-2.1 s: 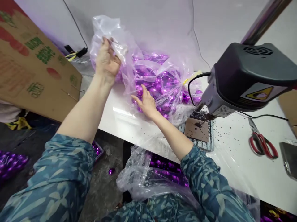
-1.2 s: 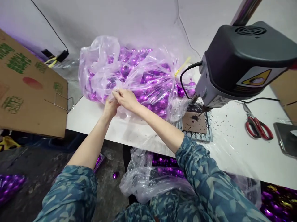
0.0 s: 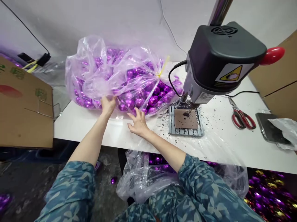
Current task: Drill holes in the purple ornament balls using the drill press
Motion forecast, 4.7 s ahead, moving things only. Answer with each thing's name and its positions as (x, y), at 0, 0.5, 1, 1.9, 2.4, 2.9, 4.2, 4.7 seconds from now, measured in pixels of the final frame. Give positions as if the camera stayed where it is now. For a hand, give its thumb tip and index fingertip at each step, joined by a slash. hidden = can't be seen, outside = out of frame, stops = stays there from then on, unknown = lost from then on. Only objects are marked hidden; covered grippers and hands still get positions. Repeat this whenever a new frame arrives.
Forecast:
clear plastic bag of purple balls: (122, 79) (119, 80) (119, 80) (117, 81) stops
drill press lever with red knob: (268, 57) (268, 57) (268, 57) (268, 57) (268, 57) (251, 65) hidden hidden
purple ornament ball: hidden hidden hidden hidden (170, 114) (175, 120) (185, 118) (186, 117)
left hand: (116, 95)/(111, 97) (109, 103)/(103, 102) (146, 111)/(147, 105) (158, 119)/(161, 111) (163, 106)/(169, 108) (178, 117)/(172, 115) (189, 121)/(185, 113) (190, 122)/(183, 114)
right hand: (126, 123)/(130, 114) (144, 119)/(150, 113) (152, 114)/(159, 110) (155, 117)/(160, 114) unknown

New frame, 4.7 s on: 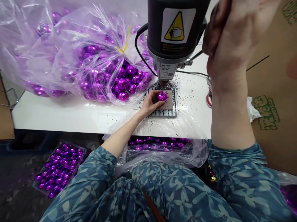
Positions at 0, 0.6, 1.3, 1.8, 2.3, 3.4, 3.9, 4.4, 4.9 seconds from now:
drill press lever with red knob: hidden (195, 69) (200, 57) (202, 52) (202, 52) hidden hidden (201, 55) (199, 61)
purple ornament ball: hidden hidden hidden hidden (136, 82) (156, 94) (161, 96) stops
left hand: (166, 101)/(161, 93) (165, 101)/(161, 93) (164, 101)/(159, 93) (149, 127)/(149, 125) (133, 77)/(134, 75) (159, 97)/(156, 87) (163, 102)/(160, 90) (165, 103)/(163, 91) (166, 102)/(161, 92)

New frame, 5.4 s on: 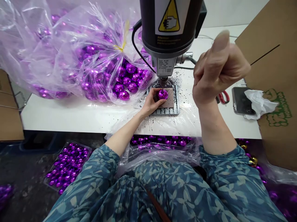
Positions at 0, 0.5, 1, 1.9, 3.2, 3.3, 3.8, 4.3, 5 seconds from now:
drill press lever with red knob: (195, 62) (196, 62) (200, 44) (201, 45) (201, 53) (200, 56) (195, 65) (193, 69) (199, 49)
purple ornament ball: hidden hidden hidden (151, 92) (162, 95) (163, 95) (163, 94) (163, 95) hidden
left hand: (167, 100)/(161, 90) (167, 100)/(161, 91) (158, 152)/(157, 143) (146, 89)/(150, 87) (167, 100)/(161, 90) (167, 100)/(161, 90) (167, 100)/(161, 90) (167, 99)/(160, 90) (139, 108)/(146, 107)
right hand: (221, 40)/(203, 72) (222, 40)/(200, 77) unknown

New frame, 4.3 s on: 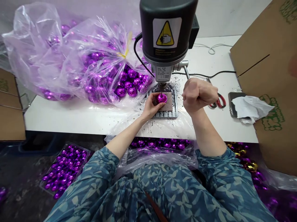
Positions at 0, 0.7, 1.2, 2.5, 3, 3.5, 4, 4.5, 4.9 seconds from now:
drill press lever with red knob: (188, 75) (191, 59) (192, 59) (191, 68) (189, 73) (189, 72) (191, 61) stops
purple ornament ball: hidden hidden (144, 90) (162, 99) (162, 98) (162, 98) (147, 150) hidden hidden
left hand: (166, 103)/(160, 94) (139, 111)/(145, 110) (143, 89)/(142, 85) (164, 103)/(159, 94) (164, 103)/(160, 94) (164, 103)/(160, 94) (154, 150)/(152, 142) (145, 90)/(145, 83) (143, 86)/(141, 88)
right hand: (188, 83)/(190, 96) outside/(199, 43) outside/(199, 45) (214, 40)/(200, 75) (201, 69)/(198, 88) (200, 64)/(193, 88) outside/(199, 52) outside/(197, 49) outside/(198, 49)

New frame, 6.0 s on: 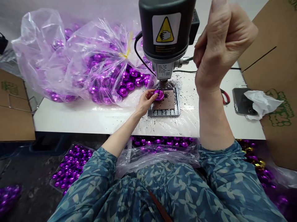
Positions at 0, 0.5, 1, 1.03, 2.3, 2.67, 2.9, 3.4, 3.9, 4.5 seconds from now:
drill press lever with red knob: (194, 58) (193, 59) (190, 65) (190, 66) (192, 56) (192, 56) (192, 56) (193, 57) stops
purple ornament ball: (159, 95) (164, 96) (164, 96) (164, 96) (149, 149) hidden hidden hidden hidden hidden
purple ornament ball: hidden hidden hidden hidden hidden (141, 84) (138, 83) (153, 96) (161, 95) (164, 97)
left hand: (158, 93)/(156, 91) (166, 100)/(162, 92) (166, 100)/(163, 93) (166, 100)/(163, 93) (157, 146)/(154, 138) (143, 87)/(144, 82) (141, 81)/(140, 76) (153, 96)/(151, 91) (164, 100)/(160, 90) (167, 102)/(163, 92)
right hand: outside/(200, 49) (223, 1)/(199, 52) (212, 41)/(197, 74) (211, 44)/(197, 75) outside/(201, 40) outside/(198, 40) outside/(198, 43) outside/(200, 44) outside/(200, 46) (223, 0)/(198, 47)

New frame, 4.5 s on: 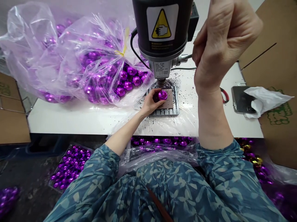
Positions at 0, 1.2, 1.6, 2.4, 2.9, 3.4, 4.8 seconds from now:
drill press lever with red knob: (193, 55) (188, 68) (188, 70) (190, 51) (190, 53) (194, 53) (193, 59)
left hand: (165, 101)/(161, 90) (165, 102)/(161, 91) (165, 102)/(161, 91) (136, 109)/(140, 108) (143, 76)/(142, 78) unknown
right hand: outside/(197, 44) (197, 65)/(197, 84) (198, 59)/(192, 84) outside/(201, 30) unknown

